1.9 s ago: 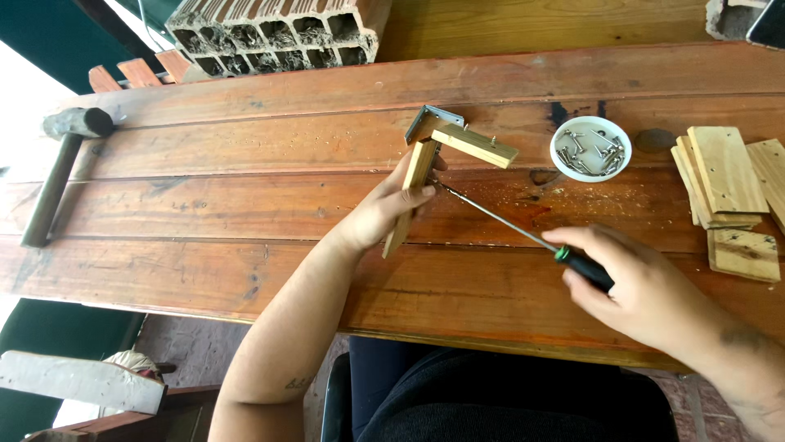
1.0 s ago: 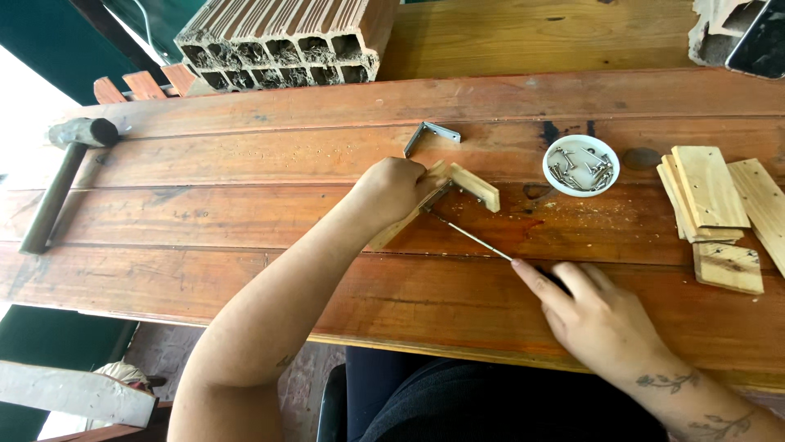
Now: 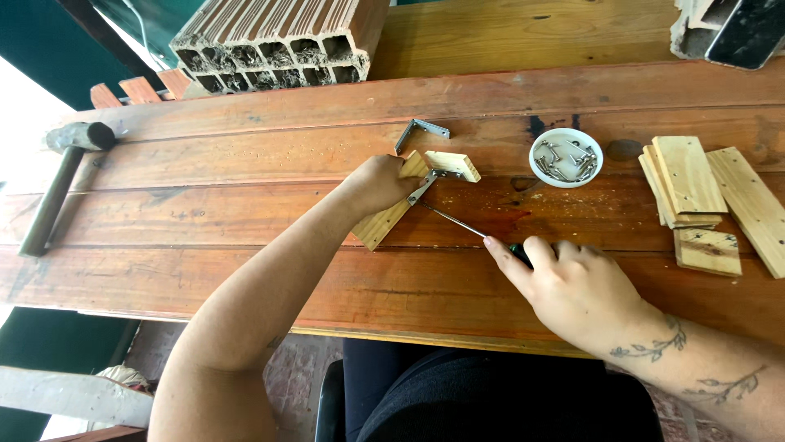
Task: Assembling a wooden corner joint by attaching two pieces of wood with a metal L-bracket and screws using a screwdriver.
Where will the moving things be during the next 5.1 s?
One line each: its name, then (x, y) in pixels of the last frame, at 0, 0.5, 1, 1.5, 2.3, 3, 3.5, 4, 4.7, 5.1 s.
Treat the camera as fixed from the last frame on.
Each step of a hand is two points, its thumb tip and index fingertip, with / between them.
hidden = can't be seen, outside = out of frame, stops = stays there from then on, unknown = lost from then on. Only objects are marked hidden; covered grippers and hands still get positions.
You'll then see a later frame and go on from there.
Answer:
wooden corner joint with metal bracket: (415, 184) (417, 183) (417, 181) (416, 182) (416, 179) (395, 171) (398, 187) (411, 200) (416, 206) (425, 214)
screwdriver with green and black handle: (487, 238) (488, 235) (488, 235) (493, 230) (507, 239) (530, 242) (536, 240) (559, 226) (554, 199) (602, 116)
left hand: (424, 181)/(399, 191) (424, 183)/(402, 188) (420, 181)/(402, 187) (420, 182)/(402, 186) (416, 181)/(403, 179) (400, 179)/(377, 183) (371, 213)/(376, 194) (381, 190)/(384, 195) (393, 195)/(403, 179) (403, 210)/(401, 188)
right hand: (550, 267)/(489, 240) (539, 263)/(491, 240) (517, 261)/(494, 237) (517, 253)/(494, 231) (541, 266)/(516, 243) (559, 263)/(540, 245) (565, 254)/(546, 238) (582, 244)/(570, 222) (595, 214)/(610, 188) (685, 92)/(666, 74)

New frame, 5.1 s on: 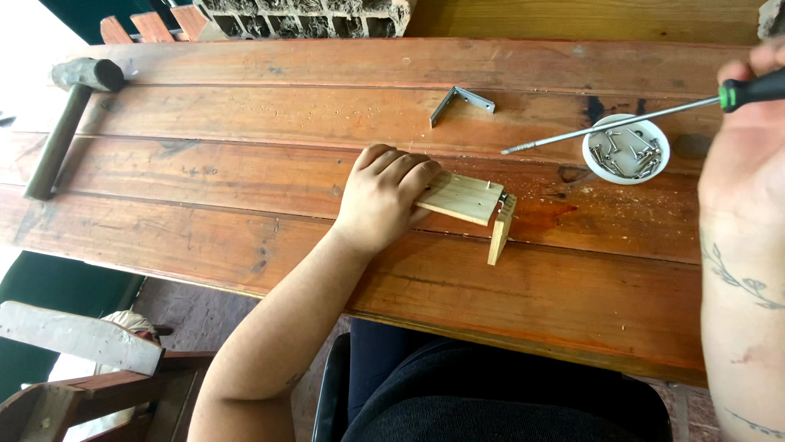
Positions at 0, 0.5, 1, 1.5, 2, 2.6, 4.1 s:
wooden corner joint with metal bracket: (459, 199) (461, 204) (461, 212) (464, 215) (464, 215) (463, 212) (452, 169)
screwdriver with green and black handle: (687, 107) (488, 165) (481, 169) (475, 165) (470, 166) (488, 158) (643, 224)
left hand: (435, 193)/(436, 167) (434, 180)/(438, 170) (436, 181)/(437, 174) (436, 182)/(440, 177) (435, 184)/(439, 178) (432, 183)/(436, 176) (428, 173)/(410, 162)
right hand: outside/(783, 61) (475, 177)/(470, 181) (474, 195)/(475, 176) (476, 192)/(471, 185) (473, 191)/(480, 177) (483, 187)/(491, 171) (571, 242)/(628, 248)

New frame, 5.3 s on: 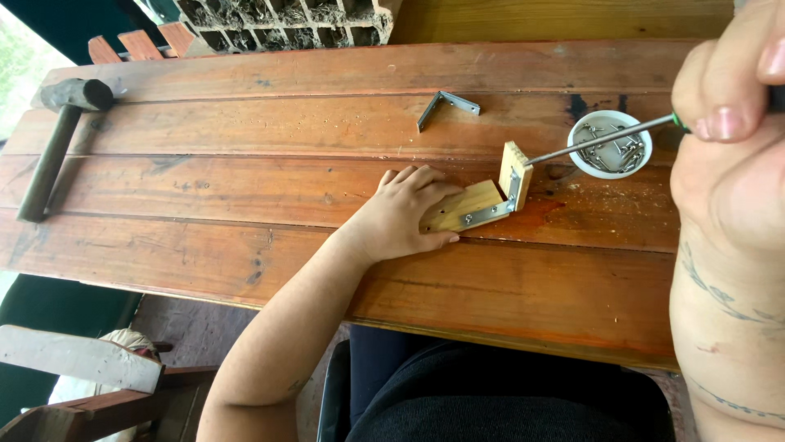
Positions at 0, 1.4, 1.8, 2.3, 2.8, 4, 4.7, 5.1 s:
wooden corner joint with metal bracket: (476, 204) (484, 223) (467, 226) (528, 206) (482, 222) (483, 221) (485, 221) (480, 227)
screwdriver with green and black handle: (662, 120) (522, 151) (497, 167) (359, 221) (509, 193) (484, 185) (505, 182) (479, 190)
left hand: (456, 239)/(462, 188) (460, 247)/(473, 206) (459, 247)/(472, 208) (452, 245)/(441, 222) (460, 246)/(474, 204) stops
right hand: (774, 32)/(705, 51) (542, 76)/(528, 87) (462, 162)/(464, 157) (359, 218)/(346, 235) (527, 136)/(489, 180) (447, 152)/(464, 180) (492, 71)/(494, 133) (429, 144)/(459, 182)

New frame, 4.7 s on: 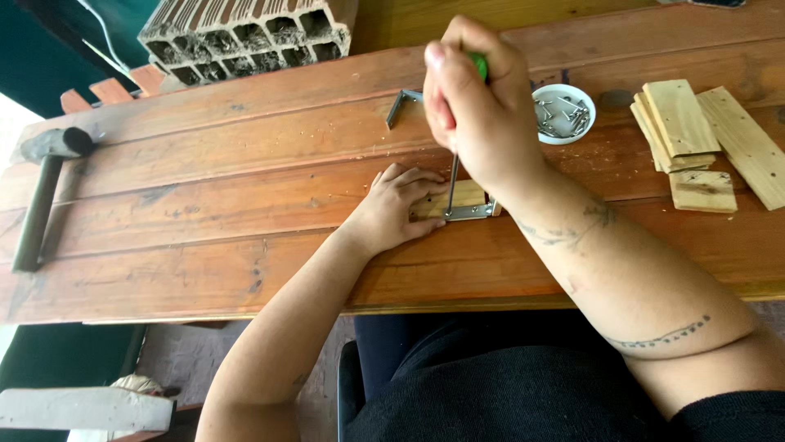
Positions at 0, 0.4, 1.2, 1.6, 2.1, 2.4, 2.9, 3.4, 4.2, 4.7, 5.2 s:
wooden corner joint with metal bracket: (461, 199) (458, 205) (434, 207) (460, 197) (460, 198) (454, 200) (441, 208) (458, 197) (441, 189) (403, 151) (402, 151)
screwdriver with green and black handle: (459, 141) (438, 150) (460, 146) (478, 135) (447, 136) (448, 148) (443, 127) (441, 181) (533, 236) (502, 193) (501, 195)
left hand: (443, 223)/(448, 188) (440, 225)/(445, 189) (439, 225)/(443, 189) (441, 222)/(448, 187) (438, 224)/(443, 189) (439, 224)/(446, 189) (443, 222)/(449, 201) (439, 225)/(445, 183) (423, 216)/(407, 209) (384, 182)/(382, 177) (386, 182)/(385, 174)
right hand: (431, 49)/(443, 102) (389, 115)/(420, 147) (436, 99)/(433, 117) (468, 53)/(469, 102) (425, 78)/(429, 120) (440, 106)/(425, 105) (395, 118)/(403, 88) (435, 154)/(471, 142) (615, 251)/(541, 228) (544, 213)/(507, 194) (535, 212)/(506, 196)

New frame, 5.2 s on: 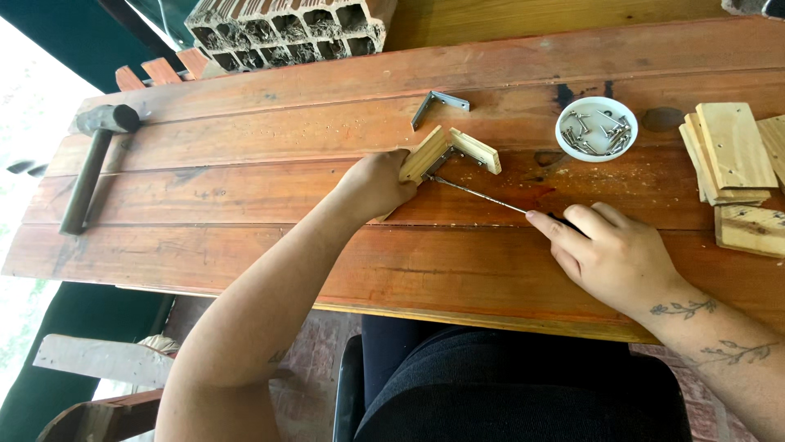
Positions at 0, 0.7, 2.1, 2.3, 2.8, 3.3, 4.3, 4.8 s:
wooden corner joint with metal bracket: (428, 156) (431, 155) (427, 153) (427, 153) (414, 154) (421, 152) (429, 173) (435, 174)
screwdriver with green and black handle: (525, 212) (522, 214) (502, 208) (509, 212) (512, 205) (514, 200) (520, 210) (520, 199)
left hand: (408, 186)/(408, 177) (417, 184)/(409, 176) (409, 178)/(410, 171) (408, 178)/(408, 175) (411, 174)/(402, 166) (421, 160)/(406, 168) (438, 158)/(419, 177) (443, 166)/(426, 179)
right hand: (560, 234)/(530, 215) (558, 233)/(526, 219) (543, 239)/(505, 209) (529, 224)/(502, 210) (543, 235)/(520, 209) (567, 225)/(517, 205) (574, 231)/(521, 211) (571, 202)/(531, 194)

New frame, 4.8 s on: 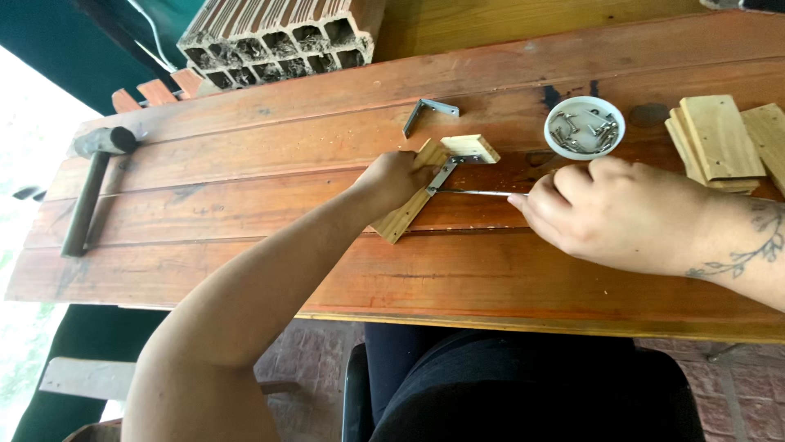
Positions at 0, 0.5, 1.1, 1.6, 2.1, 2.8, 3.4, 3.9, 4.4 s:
screwdriver with green and black handle: (513, 195) (518, 201) (520, 210) (522, 210) (527, 220) (543, 223) (519, 211) (509, 215) (504, 212)
right hand: (562, 196)/(523, 190) (606, 205)/(523, 198) (570, 229)/(527, 211) (550, 229)/(526, 213) (544, 236)/(525, 225) (594, 248)/(551, 223) (598, 228)/(524, 209) (582, 227)/(513, 216) (576, 222)/(508, 210)

